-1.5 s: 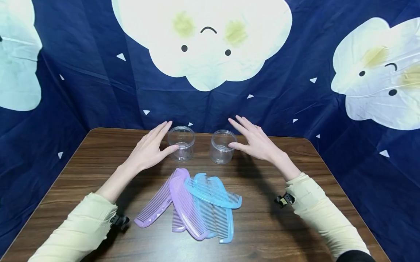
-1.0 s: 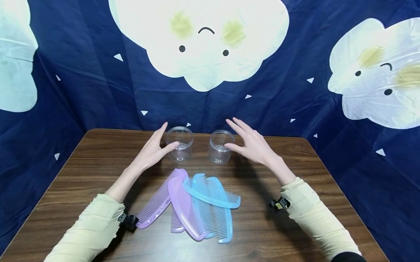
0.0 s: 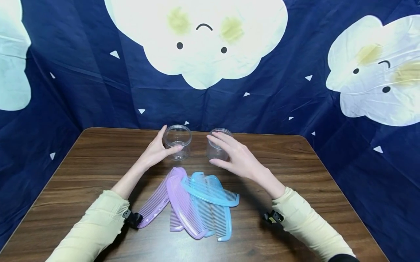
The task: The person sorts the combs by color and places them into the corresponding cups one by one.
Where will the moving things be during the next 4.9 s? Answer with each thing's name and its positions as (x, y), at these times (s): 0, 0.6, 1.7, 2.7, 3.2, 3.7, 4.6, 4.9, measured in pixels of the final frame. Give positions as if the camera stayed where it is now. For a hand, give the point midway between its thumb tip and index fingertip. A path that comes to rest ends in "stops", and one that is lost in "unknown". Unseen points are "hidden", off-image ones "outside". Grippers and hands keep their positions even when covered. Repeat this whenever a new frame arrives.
clear plastic cup: (178, 142) (177, 142) (169, 146) (166, 152) (166, 155) (166, 157) stops
blue plastic comb: (210, 193) (210, 193) (210, 193) (209, 194) (210, 192) (212, 191) (214, 180) (214, 178)
left hand: (166, 135) (168, 134) (160, 139) (156, 145) (157, 148) stops
right hand: (204, 149) (195, 166) (193, 189) (198, 195) (202, 193) (202, 192) (208, 178) (210, 176)

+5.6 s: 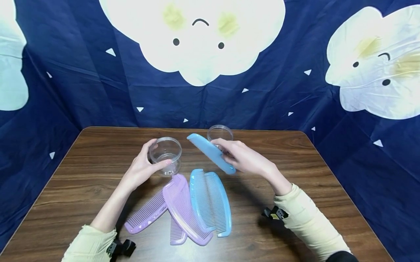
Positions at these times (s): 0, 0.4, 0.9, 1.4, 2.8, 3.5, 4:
blue plastic comb: (211, 153) (209, 142) (207, 135) (200, 124) (174, 127) (172, 138) (171, 146)
right hand: (210, 150) (209, 141) (208, 135) (202, 124) (175, 124) (173, 136) (173, 140)

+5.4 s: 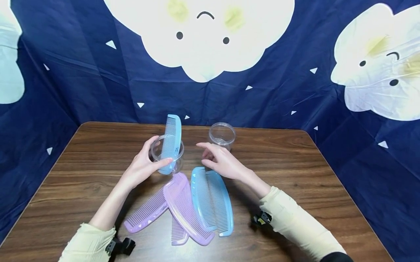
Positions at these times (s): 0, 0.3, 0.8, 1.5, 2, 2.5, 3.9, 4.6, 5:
blue plastic comb: (221, 202) (221, 202) (221, 202) (221, 202) (222, 202) (222, 202) (221, 182) (212, 150) (206, 136)
right hand: (193, 153) (199, 161) (205, 171) (205, 182) (206, 185) (207, 184) (211, 159) (208, 127) (204, 115)

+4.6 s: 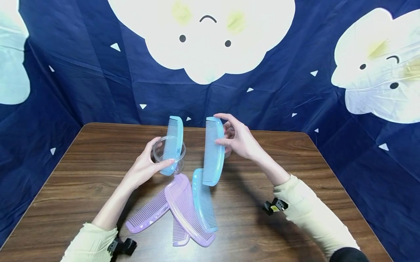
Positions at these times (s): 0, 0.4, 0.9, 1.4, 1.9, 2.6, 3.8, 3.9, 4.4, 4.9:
blue plastic comb: (214, 151) (208, 137) (201, 124) (194, 117) (183, 118) (176, 126) (173, 143) stops
right hand: (209, 129) (206, 116) (201, 104) (193, 97) (181, 99) (173, 107) (169, 125) (169, 126) (171, 127) (175, 126)

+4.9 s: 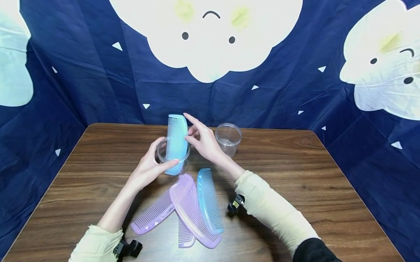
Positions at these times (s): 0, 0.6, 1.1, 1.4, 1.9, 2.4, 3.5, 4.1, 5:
blue plastic comb: (208, 201) (208, 201) (208, 201) (208, 201) (208, 201) (208, 201) (213, 201) (220, 198) (218, 180)
right hand: (178, 125) (189, 130) (191, 142) (190, 151) (192, 165) (194, 178) (195, 183) (200, 182) (203, 164)

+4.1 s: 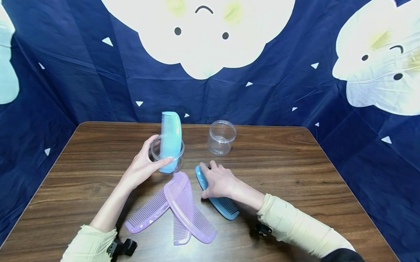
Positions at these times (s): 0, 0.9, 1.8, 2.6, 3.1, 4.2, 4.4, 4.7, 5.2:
blue plastic comb: (215, 195) (213, 177) (207, 147) (206, 118) (201, 113) (182, 122) (180, 125) (177, 129) (174, 135)
right hand: (195, 180) (198, 161) (200, 130) (207, 103) (202, 98) (181, 106) (178, 109) (173, 112) (169, 118)

